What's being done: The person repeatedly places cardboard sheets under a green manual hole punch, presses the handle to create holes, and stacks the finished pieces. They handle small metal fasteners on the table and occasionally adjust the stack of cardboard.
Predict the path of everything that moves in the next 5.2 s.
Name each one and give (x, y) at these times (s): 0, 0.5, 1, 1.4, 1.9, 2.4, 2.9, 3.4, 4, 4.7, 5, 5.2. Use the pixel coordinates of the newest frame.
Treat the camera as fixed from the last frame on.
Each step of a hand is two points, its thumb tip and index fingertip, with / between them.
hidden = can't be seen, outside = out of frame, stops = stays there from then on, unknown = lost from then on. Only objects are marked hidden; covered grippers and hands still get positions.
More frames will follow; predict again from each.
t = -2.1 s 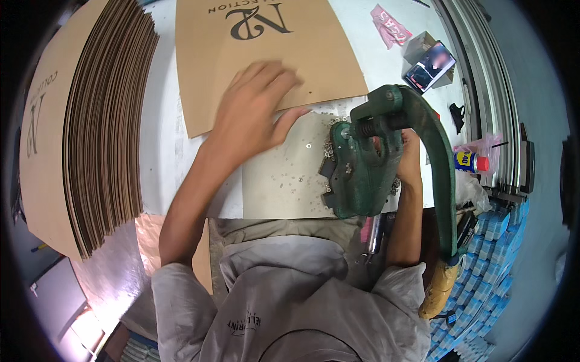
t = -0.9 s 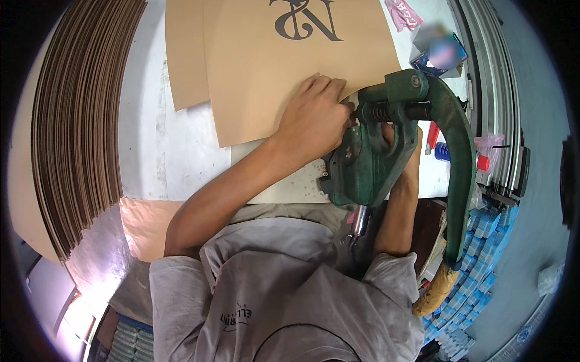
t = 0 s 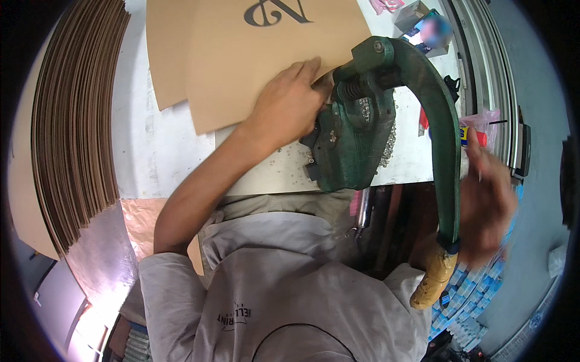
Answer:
brown paper bag with logo: (275, 38) (267, 19) (295, 22) (326, 36) (334, 39) (325, 39) outside (223, 18) (235, 19) (254, 23) (268, 26) (278, 31)
green hand press lever: (445, 136) (449, 133) (449, 133) (449, 133) (449, 133) (422, 130) (447, 132) stops
left hand: (316, 102)/(324, 86) (254, 105)/(273, 79) (293, 86)/(298, 75) (329, 107)/(330, 91) (331, 110)/(330, 96) (329, 110)/(328, 91) (234, 16)/(239, 8) (286, 77)/(285, 73) (254, 84)/(258, 60) (283, 76)/(295, 65) (289, 84)/(308, 72) (304, 90)/(318, 75)
right hand: (486, 226)/(490, 169) (395, 108)/(396, 103) (359, 100)/(357, 87) (367, 100)/(358, 94) (373, 114)/(373, 110) (354, 253)/(365, 201) (394, 115)/(398, 106) (390, 118)/(392, 116) (396, 113)/(396, 113) (352, 107)/(353, 96) (362, 109)/(365, 90) (370, 86)/(359, 75)

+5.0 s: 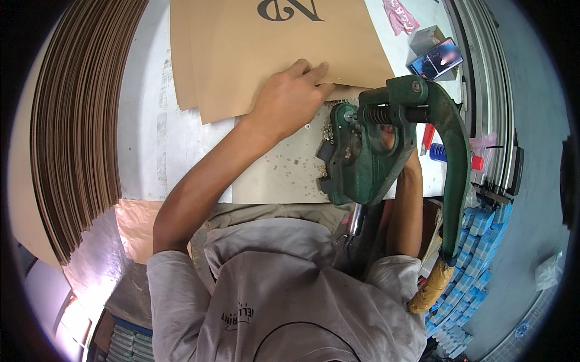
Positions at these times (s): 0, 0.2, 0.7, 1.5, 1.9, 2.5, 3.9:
brown paper bag with logo: (290, 34) (300, 41) (304, 53) (291, 45) (298, 28) (311, 32) (336, 47)
left hand: (306, 95)/(325, 85) (320, 103)/(335, 89) (339, 123)/(341, 110) (330, 116)/(335, 101) (299, 115)/(317, 96) (298, 98)/(309, 86) (339, 123)/(337, 110)
right hand: (371, 125)/(374, 106) (381, 104)/(371, 92) (373, 122)/(369, 118) (461, 301)/(461, 234) (416, 116)/(420, 116) (348, 127)/(356, 108) (424, 284)/(428, 194)

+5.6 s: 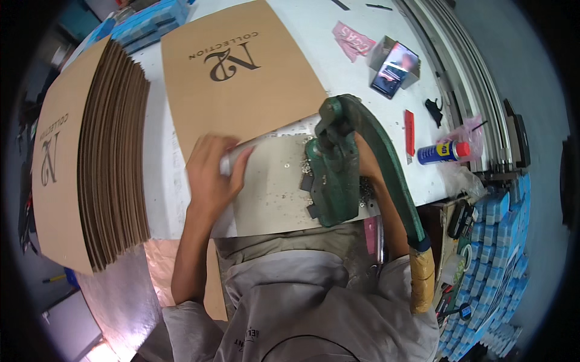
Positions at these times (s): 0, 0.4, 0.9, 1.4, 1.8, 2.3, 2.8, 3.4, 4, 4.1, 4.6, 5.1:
brown paper bag with logo: (240, 80) (241, 79) (270, 98) (284, 101) (283, 108) (272, 84) (278, 84) (311, 91) (317, 93) (310, 94) (314, 90) (178, 45)
green hand press lever: (390, 163) (390, 163) (390, 163) (390, 163) (386, 157) (403, 156) (403, 156) (403, 156) (403, 156) (403, 156) (399, 161) (391, 153)
left hand: (236, 160)/(224, 149) (276, 124)/(275, 108) (310, 148)/(316, 136) (324, 155)/(322, 145) (323, 156)/(321, 143) (291, 147)/(302, 129) (272, 139)/(297, 119) (314, 148)/(318, 134) (326, 154)/(325, 141) (320, 153)/(319, 140) (316, 152)/(317, 136) (205, 103)/(202, 97)
right hand: (342, 146)/(340, 134) (349, 144)/(345, 136) (353, 136)/(345, 132) (367, 147)/(372, 143) (337, 261)/(326, 230) (406, 128)/(407, 126) (339, 158)/(340, 138) (353, 135)/(345, 131) (381, 153)/(387, 144) (410, 169)/(414, 149) (457, 185)/(424, 151) (375, 158)/(374, 151)

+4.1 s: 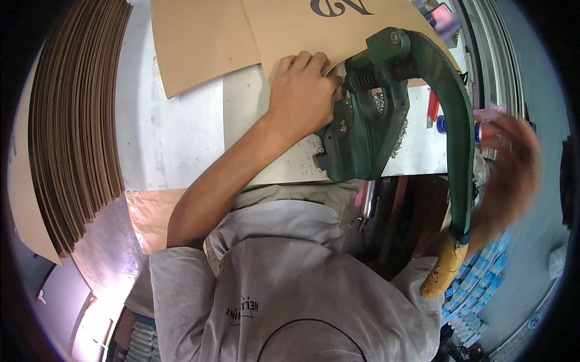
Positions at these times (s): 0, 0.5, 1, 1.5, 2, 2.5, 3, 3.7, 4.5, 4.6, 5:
brown paper bag with logo: (337, 27) (342, 24) outside outside (242, 1) (248, 5) (246, 5) (293, 22) (298, 37) (295, 32) (291, 27)
green hand press lever: (460, 131) (467, 142) (464, 129) stops
left hand: (340, 97)/(341, 82) (334, 95)/(339, 77) (201, 11)/(198, 6) (294, 82)/(289, 79) (252, 57)/(259, 43) (274, 60)/(281, 43) (274, 53)/(273, 38) (326, 78)/(341, 67) (341, 97)/(346, 84) (338, 95)/(344, 80) (328, 80)/(339, 66)
right hand: (452, 147)/(458, 124) (507, 189)/(477, 135) (395, 117)/(395, 108) (385, 109)/(388, 98) (368, 106)/(371, 90) (357, 111)/(365, 86) (366, 109)/(368, 95) (383, 73)/(370, 68) (382, 95)/(374, 89) (381, 93)/(373, 88) (387, 74)/(377, 69)

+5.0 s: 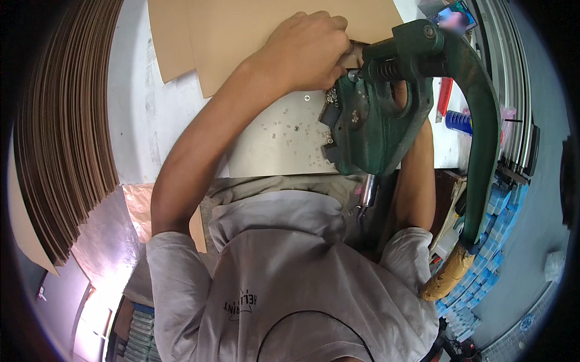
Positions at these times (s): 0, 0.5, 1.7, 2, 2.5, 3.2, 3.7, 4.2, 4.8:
brown paper bag with logo: (290, 9) (291, 16) (297, 17) (299, 15) outside outside outside (339, 4) (344, 13)
green hand press lever: (484, 131) (484, 131) (458, 118) (484, 139) stops
left hand: (332, 65)/(343, 50) (340, 87)/(347, 63) (344, 83)/(341, 67) (337, 82)/(339, 69) (277, 86)/(306, 59) (273, 54)/(298, 36) (280, 57)/(307, 39) (329, 70)/(340, 57) (340, 85)/(341, 69)
right hand: (393, 60)/(383, 54) (387, 70)/(377, 64) (380, 271)/(380, 200) (468, 102)/(458, 87) (406, 89)/(406, 86) (362, 95)/(367, 71) (366, 94)/(373, 72) (390, 65)/(372, 60) (375, 81)/(368, 78)

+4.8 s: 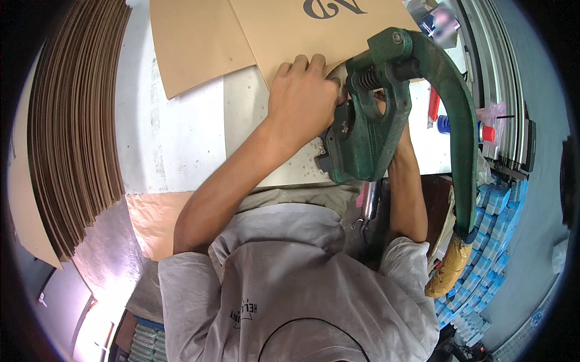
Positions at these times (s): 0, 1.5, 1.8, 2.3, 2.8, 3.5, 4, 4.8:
brown paper bag with logo: (331, 29) (316, 11) outside hidden hidden hidden hidden hidden
brown paper bag with logo: (201, 43) (201, 43) (201, 43) (201, 43) (201, 43) (256, 2) (288, 30) (283, 36)
green hand press lever: (462, 131) (462, 131) (462, 131) (462, 131) (462, 131) (462, 131) (462, 131) (447, 123)
left hand: (330, 98)/(331, 83) (312, 70)/(317, 59) (81, 50)/(91, 44) (35, 254)/(35, 248) (61, 270)/(60, 273) (281, 55)/(293, 43) (339, 99)/(338, 84) (332, 96)/(333, 81)
right hand: (364, 92)/(357, 90) (414, 108)/(415, 98) (395, 108)/(395, 107) (398, 106)/(399, 103) (380, 101)/(380, 94) (365, 74)/(358, 68) (370, 91)/(368, 82) (421, 256)/(429, 202)

